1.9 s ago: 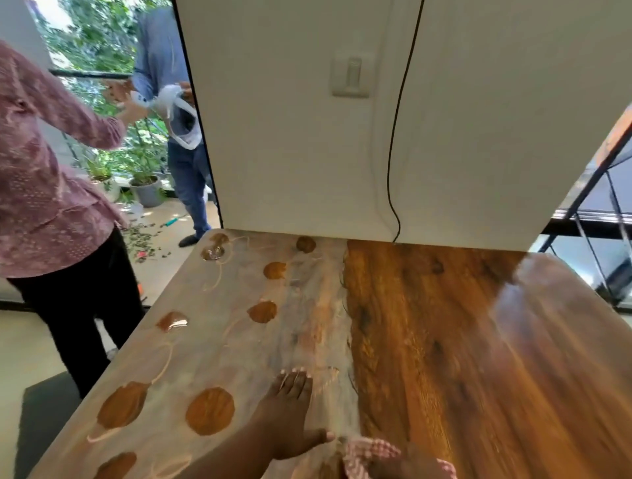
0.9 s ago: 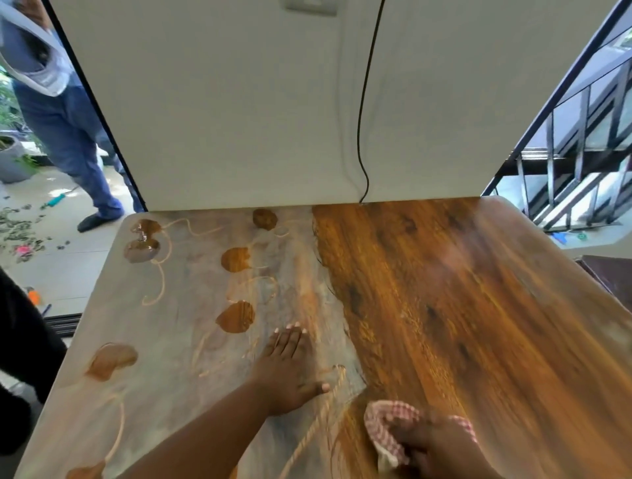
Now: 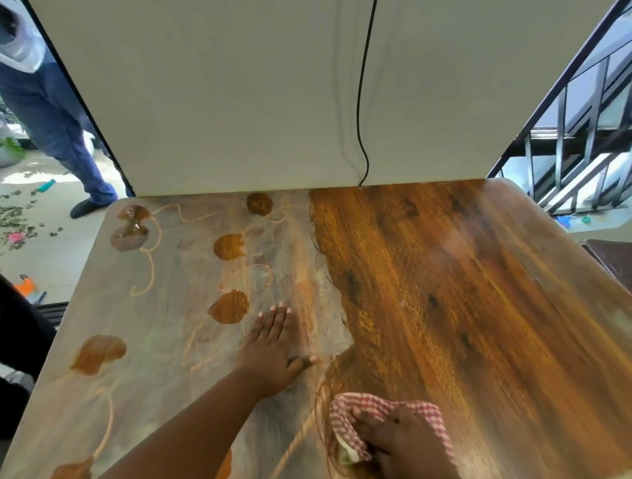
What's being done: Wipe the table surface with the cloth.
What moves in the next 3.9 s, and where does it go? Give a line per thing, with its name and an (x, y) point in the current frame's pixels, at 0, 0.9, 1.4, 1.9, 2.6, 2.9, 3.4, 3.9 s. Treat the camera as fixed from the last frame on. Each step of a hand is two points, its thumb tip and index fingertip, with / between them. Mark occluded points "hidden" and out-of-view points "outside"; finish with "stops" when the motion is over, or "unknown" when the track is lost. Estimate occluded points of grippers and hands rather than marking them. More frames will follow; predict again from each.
red and white checkered cloth: (380, 423) outside (342, 467) (339, 365) (353, 340) (328, 328) (332, 302) (330, 275)
left hand: (315, 355)/(288, 305) (330, 351)/(304, 302) (318, 349)/(292, 299) (304, 321)/(281, 279) (300, 298)/(277, 264) (300, 312)/(278, 272) (302, 327)/(278, 282) (288, 286)/(271, 250)
right hand: (360, 467)/(341, 423) outside outside (330, 373)/(314, 357) (353, 344)/(341, 330) (321, 332)/(310, 322) (327, 308)/(316, 300) (325, 284)/(315, 272)

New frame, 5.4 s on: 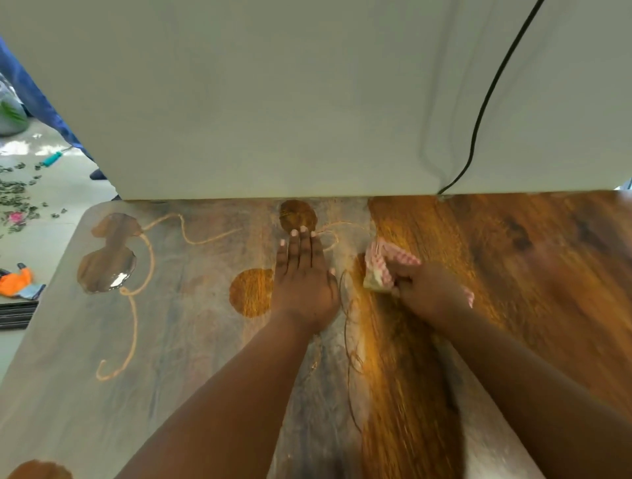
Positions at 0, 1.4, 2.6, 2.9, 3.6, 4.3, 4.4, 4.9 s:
red and white checkered cloth: (400, 271) (353, 206) (316, 224) (291, 267) (351, 308) outside outside outside
left hand: (330, 264)/(310, 226) (338, 263)/(302, 223) (264, 237)/(215, 200) (260, 261)/(220, 226) (246, 352)/(207, 299) outside/(250, 410) outside/(251, 433) outside
right hand: (398, 279)/(381, 258) (353, 206)/(344, 197) (317, 227)/(303, 220) (281, 278)/(261, 267) (335, 317)/(326, 290) outside outside outside

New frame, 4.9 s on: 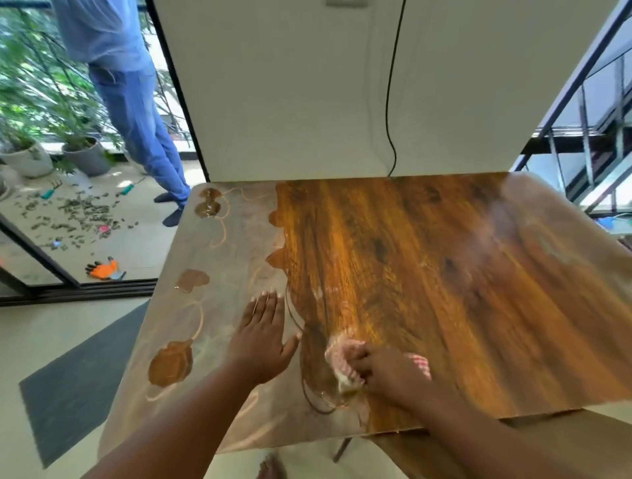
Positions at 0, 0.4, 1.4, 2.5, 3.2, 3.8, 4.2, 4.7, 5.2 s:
red and white checkered cloth: (359, 361) (349, 427) (328, 400) (316, 330) (328, 388) (302, 398) (289, 423) (202, 437) (217, 435)
left hand: (297, 329)/(277, 291) (293, 375)/(276, 331) (290, 348)/(281, 308) (278, 328)/(262, 296) (250, 341)/(238, 306) (221, 351)/(204, 314) (202, 348)/(187, 312) (184, 359)/(167, 325) (187, 361)/(168, 325)
right hand: (361, 378)/(344, 363) (346, 434)/(332, 427) (319, 401)/(313, 394) (303, 328)/(299, 322) (325, 377)/(321, 363) (296, 390)/(292, 382) (280, 424)/(273, 414) (188, 439)/(187, 427) (200, 440)/(198, 429)

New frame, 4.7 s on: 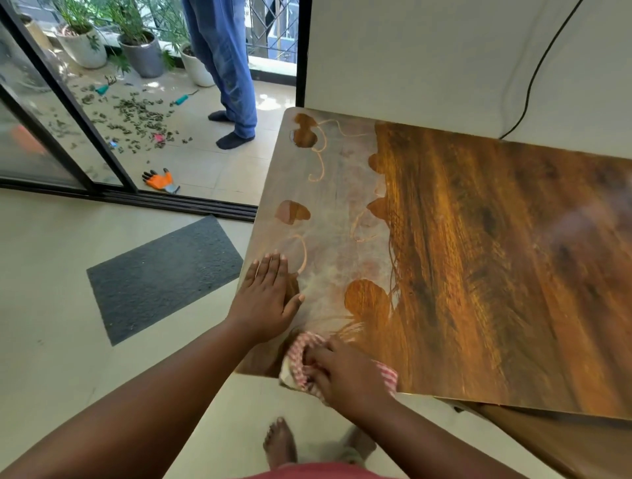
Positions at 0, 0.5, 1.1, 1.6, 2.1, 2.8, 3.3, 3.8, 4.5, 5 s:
red and white checkered cloth: (320, 365) (333, 367) (366, 338) (384, 301) (384, 263) (382, 254) (374, 214) (374, 213) (388, 198) (381, 176)
left hand: (300, 290)/(282, 253) (303, 292)/(284, 253) (328, 284)/(307, 247) (344, 266)/(323, 235) (359, 255)/(329, 225) (353, 204)/(331, 181) (357, 193)/(339, 169) (353, 182)/(334, 160) (351, 175)/(332, 155) (348, 144)/(330, 124)
right hand: (308, 365)/(303, 353) (319, 368)/(312, 357) (350, 338)/(343, 325) (365, 301)/(355, 285) (373, 264)/(362, 246) (370, 260)/(361, 251) (365, 214)/(360, 208) (367, 210)/(360, 204) (382, 195)/(375, 190) (373, 176)/(366, 172)

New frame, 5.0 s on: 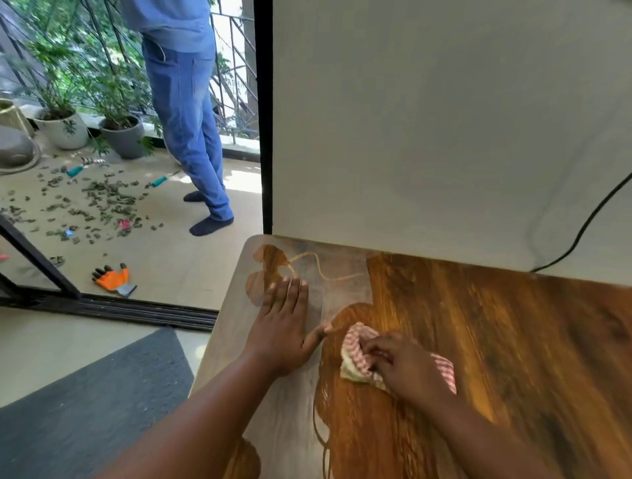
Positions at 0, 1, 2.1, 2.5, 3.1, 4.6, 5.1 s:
red and white checkered cloth: (380, 359) (357, 258) (349, 264) (338, 268) (352, 283) outside outside
left hand: (328, 322)/(302, 276) (320, 289)/(296, 251) (317, 287)/(293, 250) (318, 288)/(291, 248) (319, 290)/(288, 248) outside unknown
right hand: (368, 357)/(358, 350) (354, 255)/(348, 248) (346, 266)/(333, 260) (339, 272)/(322, 262) (341, 286)/(333, 272) outside outside

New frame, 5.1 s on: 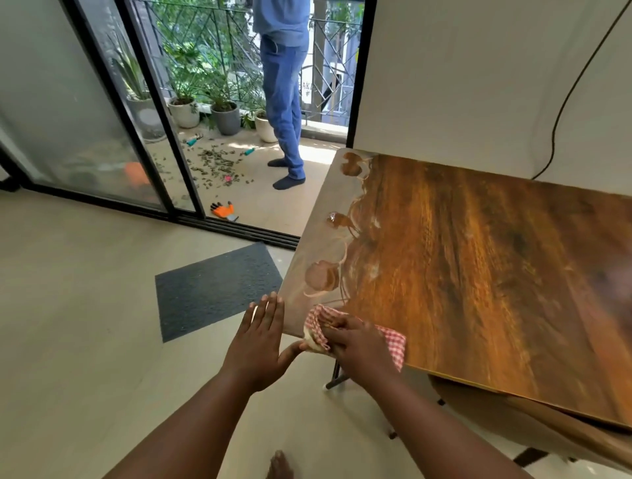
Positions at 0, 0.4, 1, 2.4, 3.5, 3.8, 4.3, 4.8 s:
red and white checkered cloth: (344, 334) (322, 321) (301, 315) (331, 287) (340, 277) (327, 250) (330, 237) (348, 228)
left hand: (305, 341)/(278, 295) (293, 322)/(265, 282) (282, 291)/(260, 256) (307, 275)/(278, 243) (295, 249)/(284, 221) (296, 249)/(290, 222) (306, 240)/(302, 215) (315, 232)/(305, 211)
right hand: (330, 341)/(318, 328) (306, 318)/(302, 308) (292, 299)/(288, 294) (319, 307)/(307, 304) (329, 295)/(321, 280) (311, 245)/(310, 238) (323, 238)/(320, 231) (343, 231)/(338, 224)

